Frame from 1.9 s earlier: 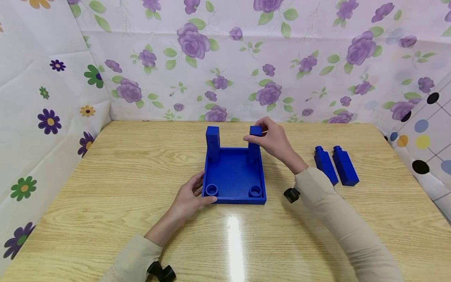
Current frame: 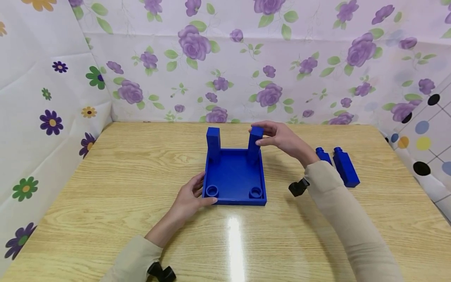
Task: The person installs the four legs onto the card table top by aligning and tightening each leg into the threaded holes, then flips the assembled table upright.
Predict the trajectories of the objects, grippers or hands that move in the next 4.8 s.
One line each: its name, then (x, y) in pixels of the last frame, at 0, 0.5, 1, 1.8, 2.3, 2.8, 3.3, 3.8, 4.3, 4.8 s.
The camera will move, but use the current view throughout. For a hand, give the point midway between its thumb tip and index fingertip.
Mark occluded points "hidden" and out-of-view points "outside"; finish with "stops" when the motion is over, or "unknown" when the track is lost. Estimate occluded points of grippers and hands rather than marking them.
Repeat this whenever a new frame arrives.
right hand: (250, 134) (248, 137) (249, 138) (250, 132) (250, 135) (250, 136) (250, 137) (250, 137) (251, 137) (259, 137)

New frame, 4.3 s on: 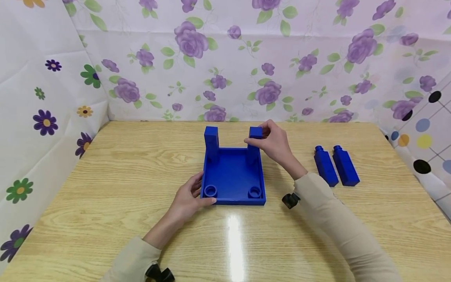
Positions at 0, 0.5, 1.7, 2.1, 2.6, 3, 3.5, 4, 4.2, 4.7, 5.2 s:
blue square table leg: (326, 166) (326, 166) (324, 165) (322, 166) (316, 162) (311, 151) (301, 154) (264, 165) (245, 171) (206, 180) (201, 185)
right hand: (249, 136) (257, 136) (321, 170) (319, 175) (318, 167) (317, 154) (306, 141) (264, 142) (243, 148) (206, 158) (198, 167)

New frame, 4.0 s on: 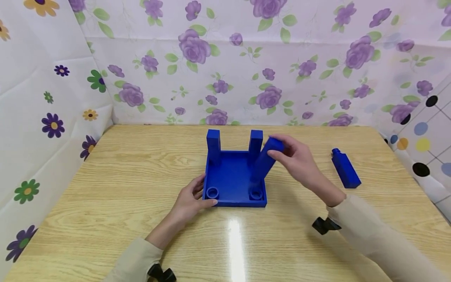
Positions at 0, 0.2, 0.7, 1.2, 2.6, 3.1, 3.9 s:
blue square table leg: (266, 162) (248, 165) (216, 173) (210, 179) stops
right hand: (265, 144) (244, 150) (209, 160) (201, 169) (205, 172) (202, 176) (203, 172)

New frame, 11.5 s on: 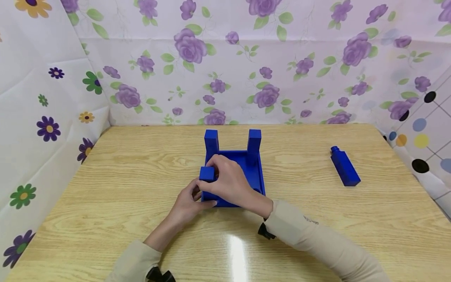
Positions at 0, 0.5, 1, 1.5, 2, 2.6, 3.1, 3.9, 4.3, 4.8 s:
blue square table leg: (345, 166) (345, 166) (345, 166) (345, 166) (345, 166) (343, 166) (341, 166) (330, 153) (320, 151) (307, 166)
right hand: (200, 175) (210, 175) (279, 151) (337, 149) (342, 164) (342, 171) (341, 171) (332, 158) (324, 154) (313, 154)

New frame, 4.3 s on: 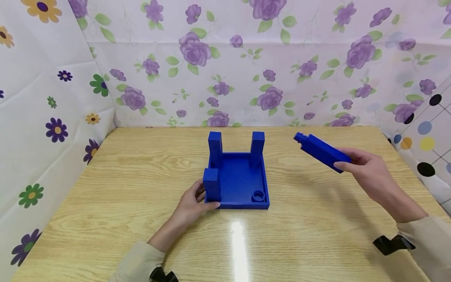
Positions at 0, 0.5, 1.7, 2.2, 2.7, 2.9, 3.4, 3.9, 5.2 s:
blue square table leg: (323, 153) (311, 167) (263, 182) stops
right hand: (327, 156) (316, 156) (256, 169) (254, 173) (256, 173) (255, 175) (255, 177) (256, 172) (256, 178)

